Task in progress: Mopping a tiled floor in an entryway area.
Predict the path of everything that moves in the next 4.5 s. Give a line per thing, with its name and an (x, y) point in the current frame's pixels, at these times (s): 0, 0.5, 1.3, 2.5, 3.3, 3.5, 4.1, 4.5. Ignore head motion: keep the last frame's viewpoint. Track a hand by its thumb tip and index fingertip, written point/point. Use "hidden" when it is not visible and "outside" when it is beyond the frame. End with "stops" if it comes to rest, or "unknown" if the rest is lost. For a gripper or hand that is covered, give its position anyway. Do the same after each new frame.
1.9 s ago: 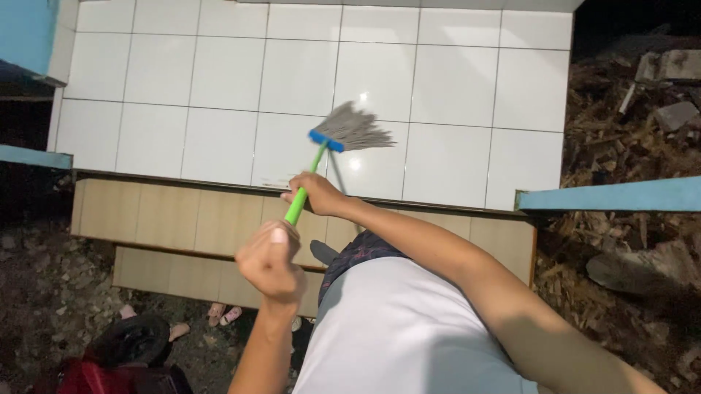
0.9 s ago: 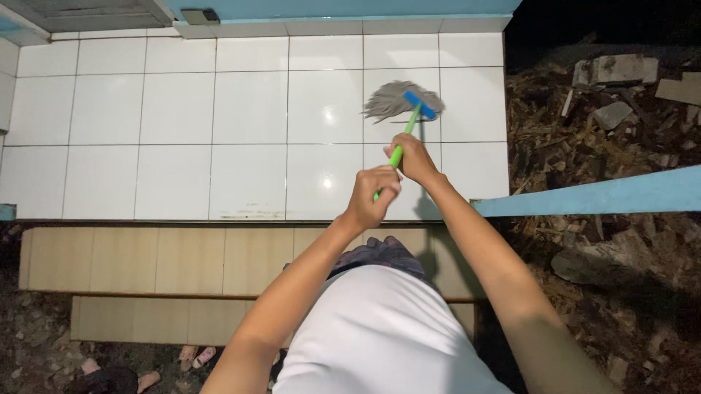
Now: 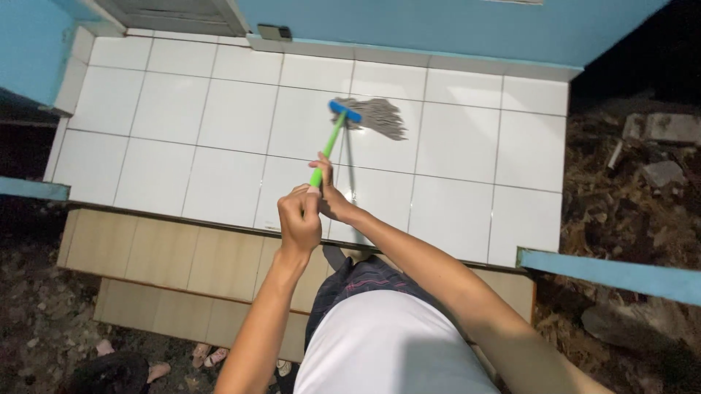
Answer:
string mop with green handle: (334, 136) (290, 156) (499, 182) (296, 193) (342, 210) (408, 221) (521, 256) (445, 252)
left hand: (314, 189)/(314, 207) (348, 243)/(339, 251) (478, 256)/(467, 253) (279, 256)/(278, 275) (322, 296)/(313, 292) (385, 317)/(368, 307) (434, 285)/(427, 294) (301, 266)/(323, 287)
right hand: (304, 196)/(314, 161) (308, 208)/(315, 209) (451, 215)/(460, 219) (281, 218)/(287, 218) (325, 230)/(340, 239) (378, 234)/(390, 248) (466, 251)/(473, 260) (401, 255)/(403, 256)

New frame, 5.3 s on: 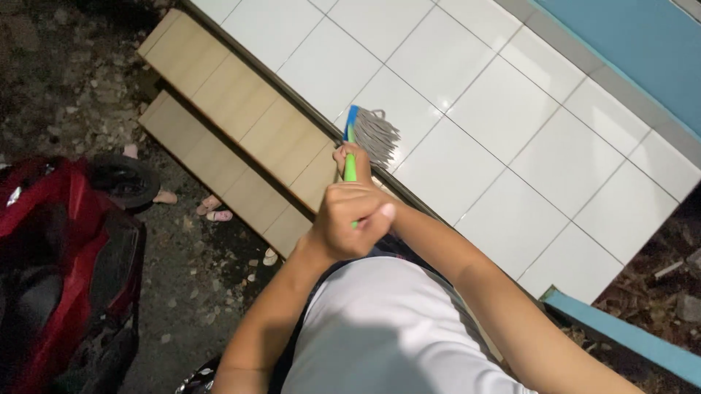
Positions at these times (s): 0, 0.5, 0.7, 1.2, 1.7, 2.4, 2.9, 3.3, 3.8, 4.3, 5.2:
string mop with green handle: (350, 140) (378, 134) (385, 121) (378, 106) (368, 100) (368, 35) (312, 6) outside outside outside outside
left hand: (387, 205)/(368, 221) (506, 222)/(465, 235) (507, 184)/(486, 196) (438, 195)/(435, 196) (436, 177)/(428, 184) (286, 39)/(294, 78) outside/(219, 4) outside outside outside outside
right hand: (336, 153)/(345, 160) (381, 148)/(384, 154) (390, 146)/(397, 145) (404, 176)/(396, 167) (383, 149)/(383, 146) (347, 101)/(356, 97) (292, 51)/(299, 54) (253, 12)/(267, 21) outside outside/(297, 4) outside

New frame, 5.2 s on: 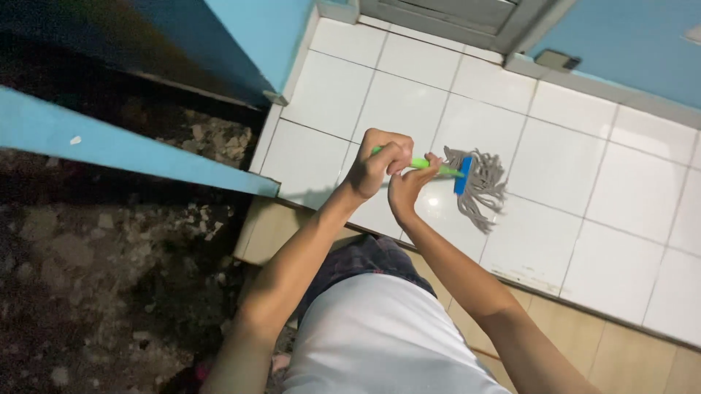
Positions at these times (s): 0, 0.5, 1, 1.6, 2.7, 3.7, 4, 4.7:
string mop with green handle: (445, 170) (369, 105) (370, 141) (478, 179) (304, 206) (487, 224) (497, 210) (317, 231)
left hand: (398, 153)/(385, 168) (370, 178)/(367, 184) (353, 221)/(351, 232) (410, 222)/(396, 235) (349, 293)/(351, 300) (424, 292)/(417, 301) (418, 265)/(409, 280) (314, 353)/(318, 365)
right hand: (396, 168)/(428, 155) (351, 156)/(359, 128) (338, 181)/(346, 183) (424, 194)/(429, 194) (305, 243)/(313, 237) (425, 227)/(431, 231) (423, 211)/(431, 219) (290, 267)/(300, 262)

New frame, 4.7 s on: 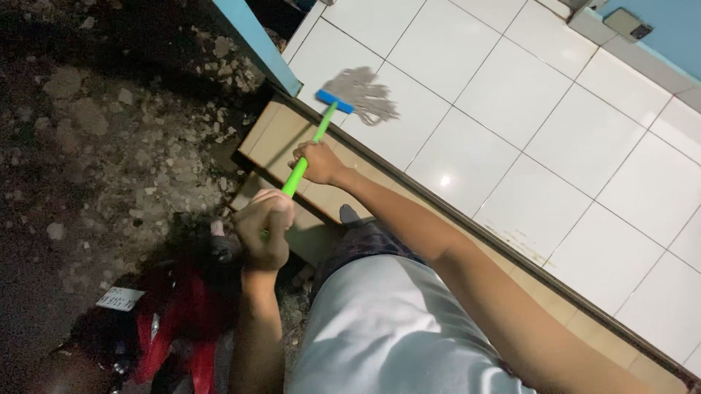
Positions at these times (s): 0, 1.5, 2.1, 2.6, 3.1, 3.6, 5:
string mop with green handle: (324, 125) (503, 218) (449, 255) (377, 244) (458, 281) (443, 276) (429, 238)
left hand: (280, 201)/(282, 221) (410, 195)/(404, 213) (402, 351)/(399, 351) (446, 331)/(426, 344) (469, 309)/(453, 327) (490, 321)/(483, 323) (477, 241)/(465, 252)
right hand: (291, 166)/(302, 167) (434, 200)/(440, 198) (378, 254)/(385, 253) (359, 259)/(374, 252) (446, 308)/(442, 301) (437, 285)/(438, 279) (427, 250)/(429, 246)

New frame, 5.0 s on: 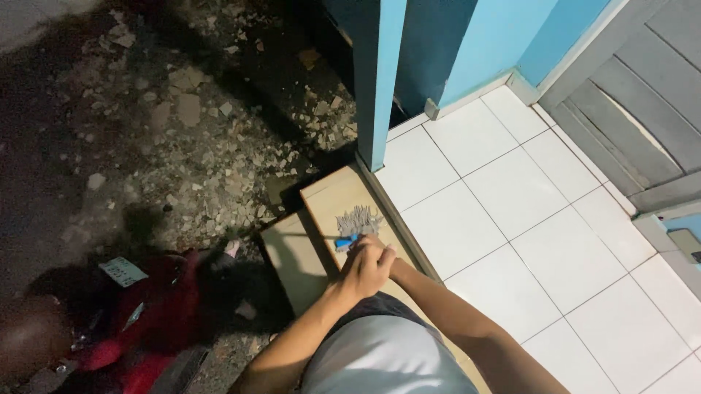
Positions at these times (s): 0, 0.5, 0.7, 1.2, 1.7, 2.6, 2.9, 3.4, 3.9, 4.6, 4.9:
string mop with green handle: (354, 238) (332, 200) (338, 210) (375, 230) (369, 243) (335, 211) (325, 211) (319, 235) (335, 209) (419, 296) (433, 318)
left hand: (393, 248)/(379, 256) (383, 240)/(373, 253) (391, 256)/(379, 268) (408, 257)/(394, 266) (408, 273)/(395, 280) (378, 269)/(364, 276) (364, 270)/(353, 278) (359, 289)/(343, 298) (355, 270)/(340, 274) (436, 309)/(426, 310) (439, 378)/(431, 363)
right hand: (349, 251)/(353, 248) (345, 237)/(350, 234) (346, 249)/(350, 243) (363, 262)/(371, 255) (364, 270)/(366, 262) (339, 240)/(342, 232) (328, 246)/(331, 240) (322, 271)/(322, 262) (316, 228)/(323, 228) (376, 260)/(376, 259) (389, 291)/(390, 292)

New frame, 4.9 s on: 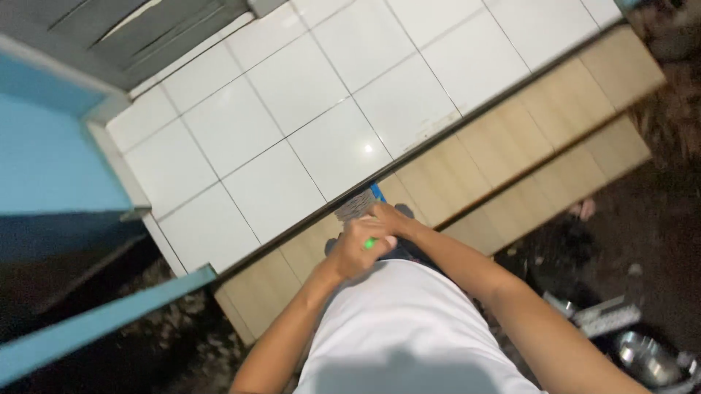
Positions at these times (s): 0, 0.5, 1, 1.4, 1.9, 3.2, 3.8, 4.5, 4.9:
string mop with green handle: (371, 199) (463, 120) (465, 105) (498, 102) (571, 41) outside outside outside outside
left hand: (389, 239)/(377, 244) (437, 177)/(422, 178) (437, 135)/(425, 143) (474, 147)/(454, 155) (544, 83)/(533, 85) outside outside outside outside
right hand: (365, 225)/(371, 220) (418, 159)/(422, 159) (405, 147)/(409, 145) (434, 146)/(439, 146) (507, 98)/(519, 74) (614, 2)/outside outside outside outside

